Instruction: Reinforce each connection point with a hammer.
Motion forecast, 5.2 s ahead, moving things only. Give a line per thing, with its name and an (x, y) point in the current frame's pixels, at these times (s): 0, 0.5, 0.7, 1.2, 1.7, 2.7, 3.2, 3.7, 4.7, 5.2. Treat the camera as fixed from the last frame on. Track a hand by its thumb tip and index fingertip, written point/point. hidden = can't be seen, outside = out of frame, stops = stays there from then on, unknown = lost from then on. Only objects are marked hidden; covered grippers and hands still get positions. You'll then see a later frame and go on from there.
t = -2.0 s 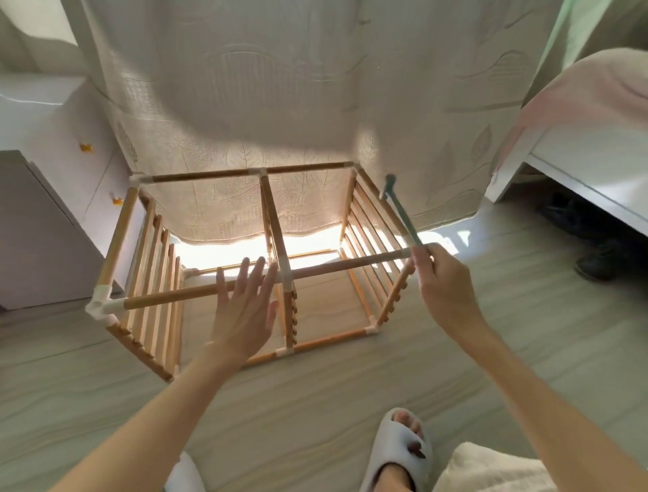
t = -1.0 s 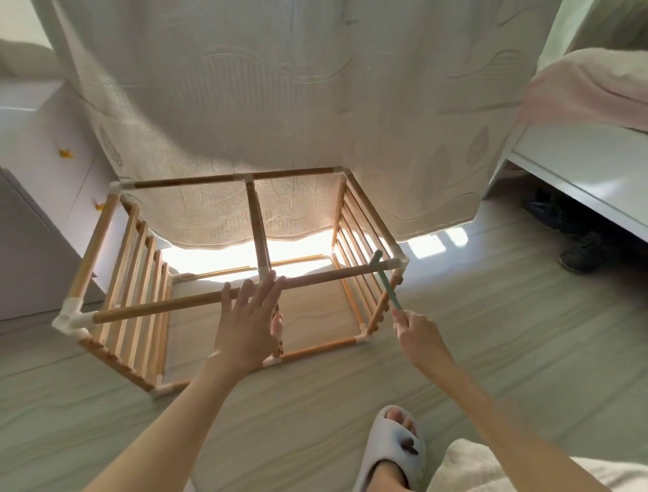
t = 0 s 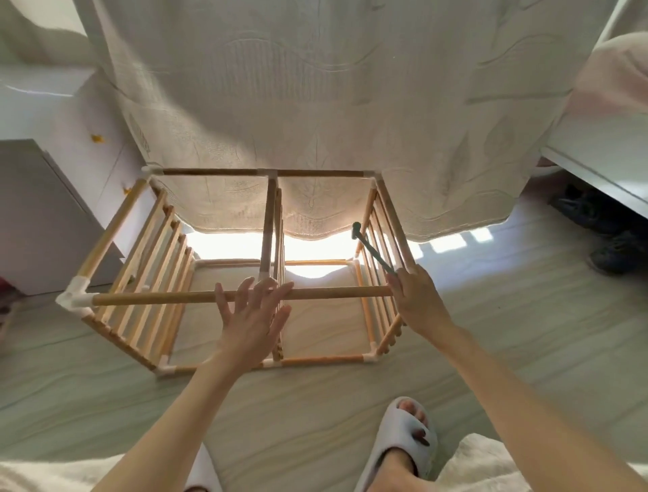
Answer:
wooden slatted shelf rack: (271, 272) (288, 260) (285, 258) (280, 258) (262, 262) (255, 251) (251, 249) (252, 249) (250, 258) (240, 256)
small green hammer: (372, 249) (337, 271) (339, 256) (378, 262) (340, 290) (372, 276) (378, 272) (401, 205) (335, 249) (286, 257)
left hand: (284, 302)/(287, 286) (251, 262)/(239, 231) (272, 283)/(250, 251) (325, 341)/(291, 301) (277, 345)/(253, 299) (222, 323)/(219, 286) (261, 324)/(262, 283) (261, 331)/(263, 292) (232, 311)/(235, 310) (179, 291)/(179, 289)
right hand: (390, 272)/(390, 288) (349, 299)/(337, 311) (343, 291)/(314, 313) (399, 296)/(395, 318) (339, 339)/(346, 362) (387, 299)/(383, 321) (396, 286)/(401, 301) (412, 241)/(408, 259) (357, 271)/(351, 274) (307, 287)/(295, 305)

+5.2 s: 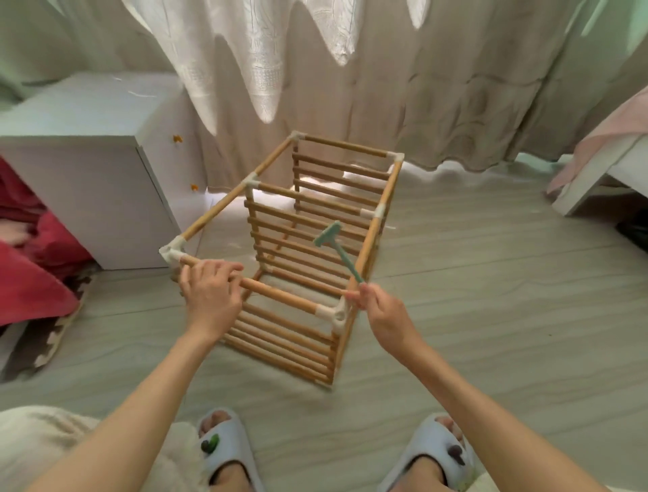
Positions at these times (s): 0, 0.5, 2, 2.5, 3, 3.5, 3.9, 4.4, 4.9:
wooden slatted shelf rack: (299, 249) (298, 247) (311, 248) stops
small green hammer: (342, 254) (400, 249) (349, 265) (372, 194) (391, 183) (419, 187) (450, 199) (385, 257) (375, 259)
left hand: (242, 275)/(241, 274) (340, 306)/(339, 302) (248, 297)/(248, 280) (241, 295)/(249, 280) (234, 296)/(246, 281) (236, 298)/(247, 282) (238, 298)/(248, 281) (239, 294)/(248, 279) (223, 312)/(218, 306)
right hand: (360, 284)/(347, 300) (411, 276)/(400, 298) (363, 280)/(372, 297) (381, 232)/(380, 254) (410, 207)/(409, 233) (424, 223)/(416, 243) (432, 239)/(421, 253) (393, 280)/(392, 296) (363, 280)/(348, 281)

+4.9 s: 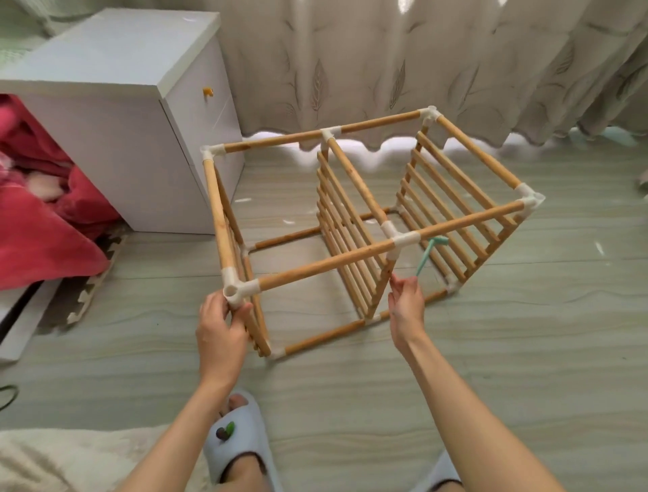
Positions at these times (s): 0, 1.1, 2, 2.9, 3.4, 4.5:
wooden slatted shelf rack: (354, 231) (473, 199) (455, 195) (417, 194) (410, 196) (501, 216)
small green hammer: (426, 256) outside outside outside (629, 143) outside
left hand: (246, 302)/(241, 295) (615, 54)/(641, 37) (432, 125)/(448, 91) (357, 175)/(385, 91) (357, 149)/(369, 83) (530, 175)/(564, 105)
right hand: (408, 278)/(391, 278) outside/(615, 255) outside outside outside outside

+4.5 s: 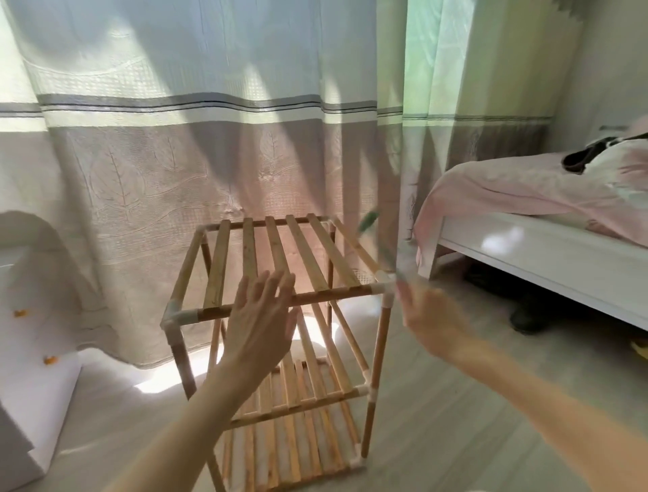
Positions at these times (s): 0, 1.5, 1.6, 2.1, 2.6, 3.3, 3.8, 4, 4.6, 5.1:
wooden slatted shelf rack: (283, 350) (287, 354) (286, 353) (275, 351) (275, 351) (276, 354) (275, 356) (275, 355) (313, 355) (294, 352)
small green hammer: (381, 246) (323, 250) (280, 271) (244, 280) (239, 294) (202, 285) (200, 296) (214, 216) (221, 257) (278, 249)
left hand: (289, 319)/(286, 280) (199, 320)/(177, 286) (186, 338)/(172, 310) (186, 354)/(184, 344) (189, 358)/(191, 354) (200, 365)/(204, 365) (201, 364)/(203, 360) (202, 366)/(202, 362) (185, 364)/(186, 343) (177, 354)/(164, 327)
right hand: (398, 270)/(393, 294) (348, 277)/(347, 294) (305, 293)/(308, 309) (275, 290)/(276, 319) (269, 298)/(278, 328) (228, 281)/(236, 309) (226, 289)/(233, 314) (225, 251)/(226, 279) (236, 279)/(250, 286) (299, 278)/(299, 301)

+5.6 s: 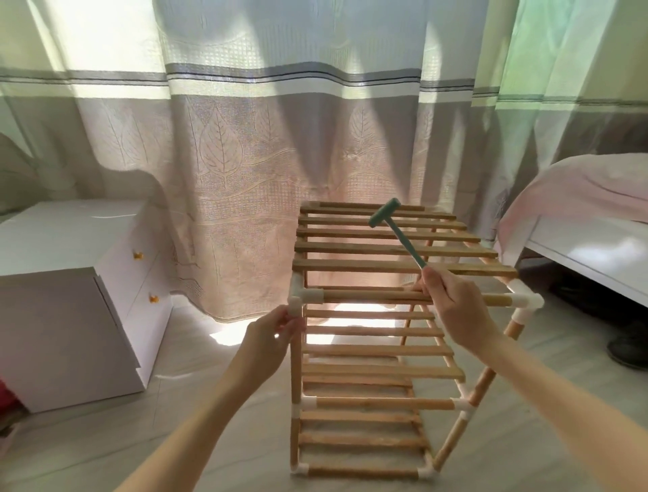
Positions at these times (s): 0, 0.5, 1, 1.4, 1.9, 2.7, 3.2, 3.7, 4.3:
wooden slatted shelf rack: (385, 330) (374, 330) (378, 335) (379, 332) (376, 335) (375, 334) (376, 333) (370, 351) (342, 324)
small green hammer: (401, 235) (356, 297) (373, 251) (369, 253) (337, 207) (321, 266) (352, 306) (350, 322) (321, 279)
left hand: (297, 322)/(303, 322) (293, 335)/(299, 325) (296, 336)/(300, 330) (295, 336)/(301, 331) (297, 339)/(302, 339) (297, 340)/(301, 345) (297, 344)/(301, 351) (295, 276)/(299, 298) (265, 246)/(268, 265)
right hand: (421, 264)/(412, 286) (379, 308)/(388, 330) (394, 292)/(402, 322) (406, 276)/(411, 315) (376, 211)/(384, 249) (348, 279)/(352, 295) (375, 342)/(375, 359) (373, 357)/(362, 364) (341, 303)/(334, 315)

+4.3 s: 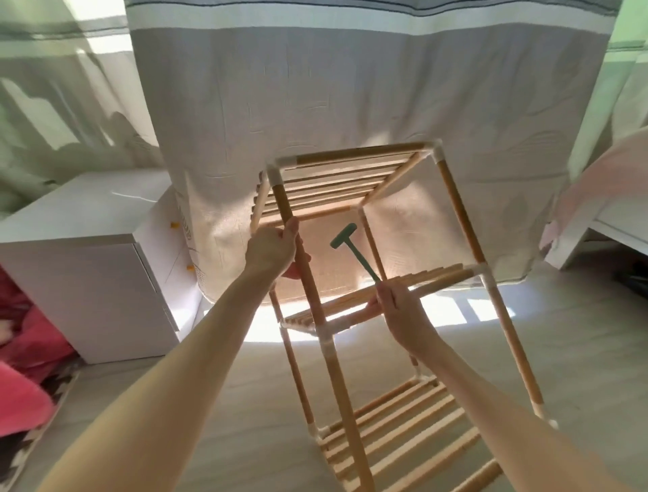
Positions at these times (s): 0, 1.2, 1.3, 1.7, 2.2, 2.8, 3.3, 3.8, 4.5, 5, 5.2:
wooden slatted shelf rack: (380, 304) (335, 355) (335, 356) (347, 348) (349, 357) (353, 358) stops
small green hammer: (357, 255) (329, 328) (339, 323) (355, 315) (411, 319) (425, 321) (475, 342) (452, 339) (360, 368) (413, 306) (407, 327)
left hand: (298, 216)/(301, 237) (221, 345)/(183, 339) (226, 349)/(187, 345) (249, 368)/(211, 364) (246, 373)/(208, 365) (250, 372)/(212, 364) (286, 400)/(287, 363) (284, 404)/(289, 363) (287, 418)/(292, 370) stops
right hand: (378, 281)/(370, 293) (342, 355)/(353, 378) (352, 349)/(363, 371) (369, 336)/(379, 349) (393, 378)/(393, 389) (407, 375)/(403, 388) (459, 389)/(453, 413) (457, 379)/(449, 404) (392, 375)/(391, 400) (411, 352)/(409, 367) (420, 358)/(414, 379)

